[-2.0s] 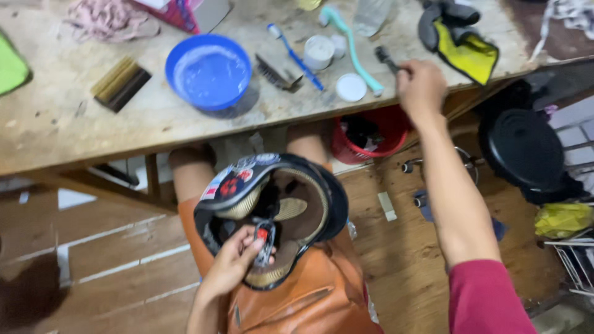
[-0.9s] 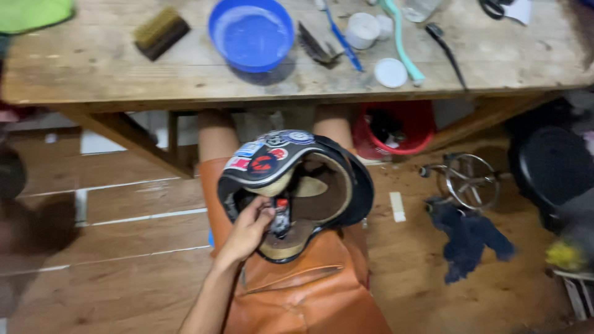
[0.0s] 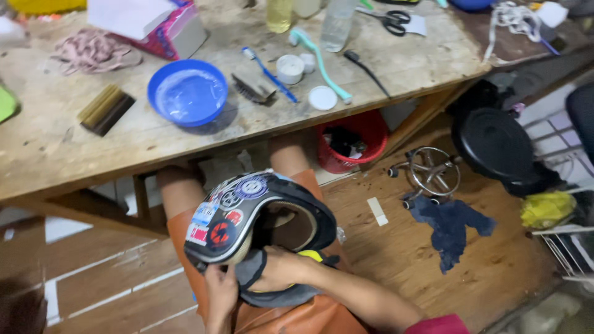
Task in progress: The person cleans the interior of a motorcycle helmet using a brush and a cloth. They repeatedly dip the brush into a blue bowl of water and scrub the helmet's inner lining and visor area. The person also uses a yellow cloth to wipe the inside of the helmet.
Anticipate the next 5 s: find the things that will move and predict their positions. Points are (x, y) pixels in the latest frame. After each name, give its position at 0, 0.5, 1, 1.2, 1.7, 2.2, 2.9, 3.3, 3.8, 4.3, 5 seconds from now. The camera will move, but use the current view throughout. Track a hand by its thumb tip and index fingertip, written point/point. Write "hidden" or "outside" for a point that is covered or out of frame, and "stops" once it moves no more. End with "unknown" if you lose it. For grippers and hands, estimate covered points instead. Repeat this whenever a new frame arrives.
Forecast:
black sticker-covered motorcycle helmet: (259, 227) (260, 225) (260, 226) (261, 226) (262, 234) (261, 218) (255, 212) (253, 205) (255, 211) (260, 214) (261, 220)
yellow and grey cloth: (283, 283) (286, 275) (281, 276) (281, 276) (307, 262) (267, 274) (256, 268) (255, 259) (262, 277) (276, 273) (269, 267)
left hand: (236, 263)/(239, 269) (233, 263)/(235, 263) (247, 261)/(246, 253) (248, 256)/(242, 241) (212, 267)/(226, 249) (212, 260)/(221, 245) (269, 299)/(256, 265) (270, 294)/(256, 263) (262, 300)/(257, 277) (263, 265)/(260, 264) (230, 249)/(238, 244)
right hand: (248, 288)/(252, 278) (246, 274)/(255, 268) (248, 275)/(257, 277) (250, 279)/(257, 279) (329, 274)/(283, 263) (251, 298)/(234, 284) (270, 276)/(271, 266) (264, 266)/(259, 256) (280, 291)/(261, 267) (292, 258)/(282, 252) (254, 310)/(239, 294)

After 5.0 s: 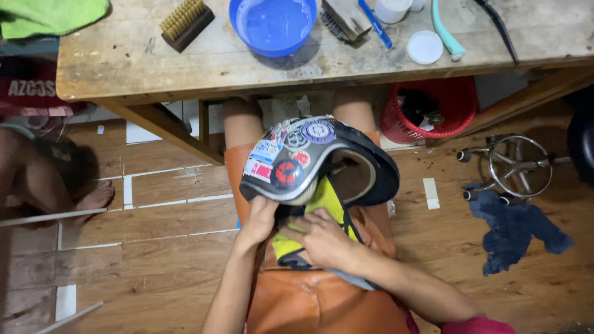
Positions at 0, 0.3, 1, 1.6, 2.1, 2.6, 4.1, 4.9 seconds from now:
black sticker-covered motorcycle helmet: (318, 172) (319, 170) (317, 173) (313, 166) (307, 163) (310, 180) (315, 190) (306, 185)
yellow and grey cloth: (317, 221) (334, 231) outside (565, 14) stops
wooden scrub brush with dark bristles: (343, 19) (343, 19) (343, 19) outside outside outside (347, 197) (346, 144)
left hand: (283, 193)/(290, 190) (290, 203)/(289, 186) (304, 202)/(300, 192) (289, 198)/(287, 178) (313, 249)/(295, 194) (299, 238)/(298, 240) (337, 272)/(325, 252) (335, 264)/(319, 245)
right hand: (295, 255)/(283, 237) (337, 239)/(321, 231) outside outside (280, 2)/outside outside (344, 220)/(347, 201) (336, 152)/(338, 148)

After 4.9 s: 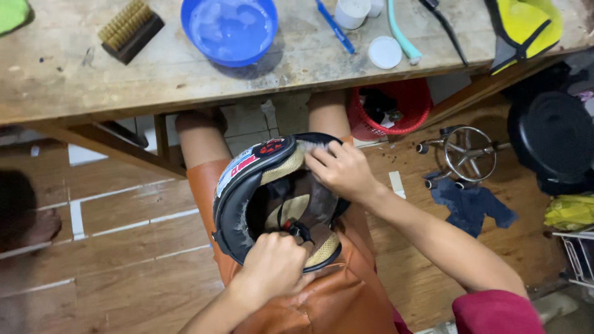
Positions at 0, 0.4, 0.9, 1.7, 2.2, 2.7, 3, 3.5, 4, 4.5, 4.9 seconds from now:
black sticker-covered motorcycle helmet: (280, 199) (280, 201) (269, 209) (269, 203) (278, 202) (280, 202) (285, 205) (285, 203) (288, 208) (273, 207) (267, 216)
wooden scrub brush with dark bristles: (317, 156) (345, 201) outside (290, 163) (294, 174) (299, 174) (306, 179) (311, 182) (318, 191) (315, 200) (302, 39)
left hand: (318, 278)/(300, 261) (313, 281)/(301, 244) (294, 297)/(276, 245) (309, 282)/(283, 244) (303, 283)/(290, 249) (308, 281)/(292, 250) (309, 282)/(293, 246) (315, 284)/(296, 250) (314, 291)/(301, 257) (285, 294)/(278, 255) (259, 303)/(253, 272)
right hand: (309, 165)/(310, 160) (351, 223)/(346, 194) (224, 27)/(217, 5) (310, 176)/(314, 156) (307, 186)/(304, 173) (302, 182)/(296, 177) (306, 187)/(304, 178) (321, 195)/(315, 184) (324, 213)/(323, 215) (328, 216)/(316, 204) (313, 49)/(318, 37)

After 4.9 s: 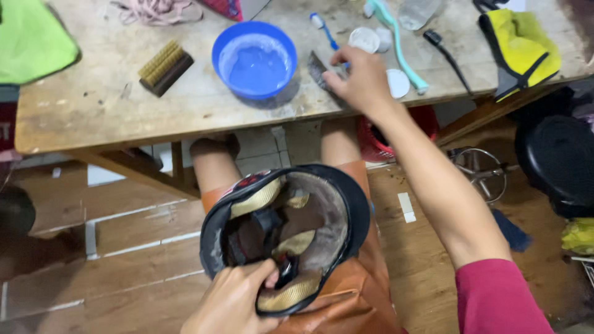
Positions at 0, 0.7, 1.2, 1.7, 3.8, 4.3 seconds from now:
black sticker-covered motorcycle helmet: (284, 236) (269, 239) (281, 235) (272, 236) (291, 257) (292, 260)
wooden scrub brush with dark bristles: (324, 74) (349, 85) stops
thin black long-handled brush: (449, 59) (356, 56) (278, 53) (288, 62) hidden hidden
left hand: (276, 324)/(270, 292) (277, 299)/(269, 270) (265, 277)/(229, 221) (201, 265)/(191, 216) (274, 265)/(284, 213) (275, 265)/(286, 210)
right hand: (329, 80)/(334, 69) (495, 47)/(493, 45) (290, 52)/(294, 49) (304, 66)/(316, 63) (356, 266)/(354, 267) (342, 270)/(331, 262)

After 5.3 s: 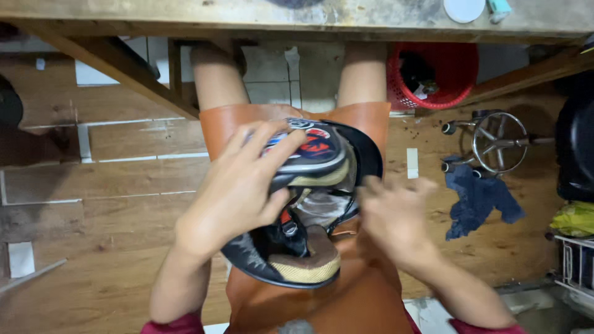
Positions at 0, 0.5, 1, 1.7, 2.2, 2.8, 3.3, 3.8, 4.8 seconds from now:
black sticker-covered motorcycle helmet: (301, 200) (302, 204) (307, 198) (304, 196) (306, 197) (308, 195) (304, 194) (301, 188) (307, 167)
thin black long-handled brush: hidden hidden (371, 192) (390, 170) (390, 160) (400, 159) (396, 150) (383, 131) (367, 201)
left hand: (284, 201)/(305, 142) (288, 192)/(310, 136) (283, 183)/(300, 132) (276, 184)/(291, 130) (273, 194)/(292, 139) (266, 183)/(284, 131) (259, 185)/(279, 130) (261, 156)/(300, 114) (330, 106)/(365, 117)
right hand: (371, 205)/(366, 210) (375, 205)/(368, 202) (384, 202)/(382, 180) (378, 174)/(399, 166) (381, 164)/(399, 160) (402, 155)/(424, 154) (401, 138)/(418, 140) (371, 131)/(385, 123) (371, 195)/(392, 195)

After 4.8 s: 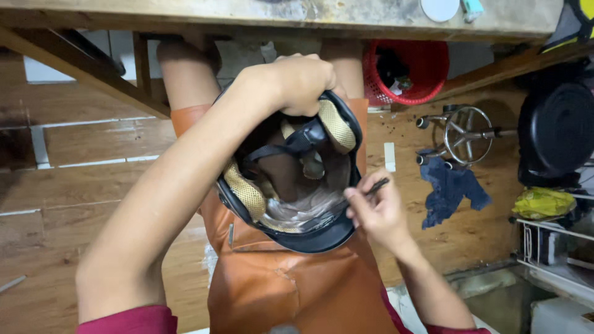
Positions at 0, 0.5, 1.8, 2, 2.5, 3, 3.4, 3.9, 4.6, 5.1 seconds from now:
black sticker-covered motorcycle helmet: (291, 167) (291, 169) (285, 177) (286, 176) (280, 180) (268, 195) (262, 191) (268, 198) (272, 196) (272, 211)
thin black long-handled brush: (351, 200) (344, 213) (339, 177) (362, 156) (341, 197) outside outside (351, 192) (359, 193) (323, 242)
left hand: (312, 104)/(348, 115) (313, 117)/(347, 119) (294, 120)/(299, 110) (297, 118)/(298, 108) (288, 118)/(299, 99) (271, 161)/(299, 108) (290, 144)/(287, 119) (316, 150)/(307, 126) (314, 152)/(307, 128) (305, 200)/(304, 149)
right hand: (355, 194)/(375, 193) (356, 205)/(372, 204) (348, 167)/(361, 170) (354, 154)/(365, 161) (354, 187)/(366, 191) outside outside (349, 184)/(357, 196) (364, 191)/(371, 198) (338, 239)/(347, 245)

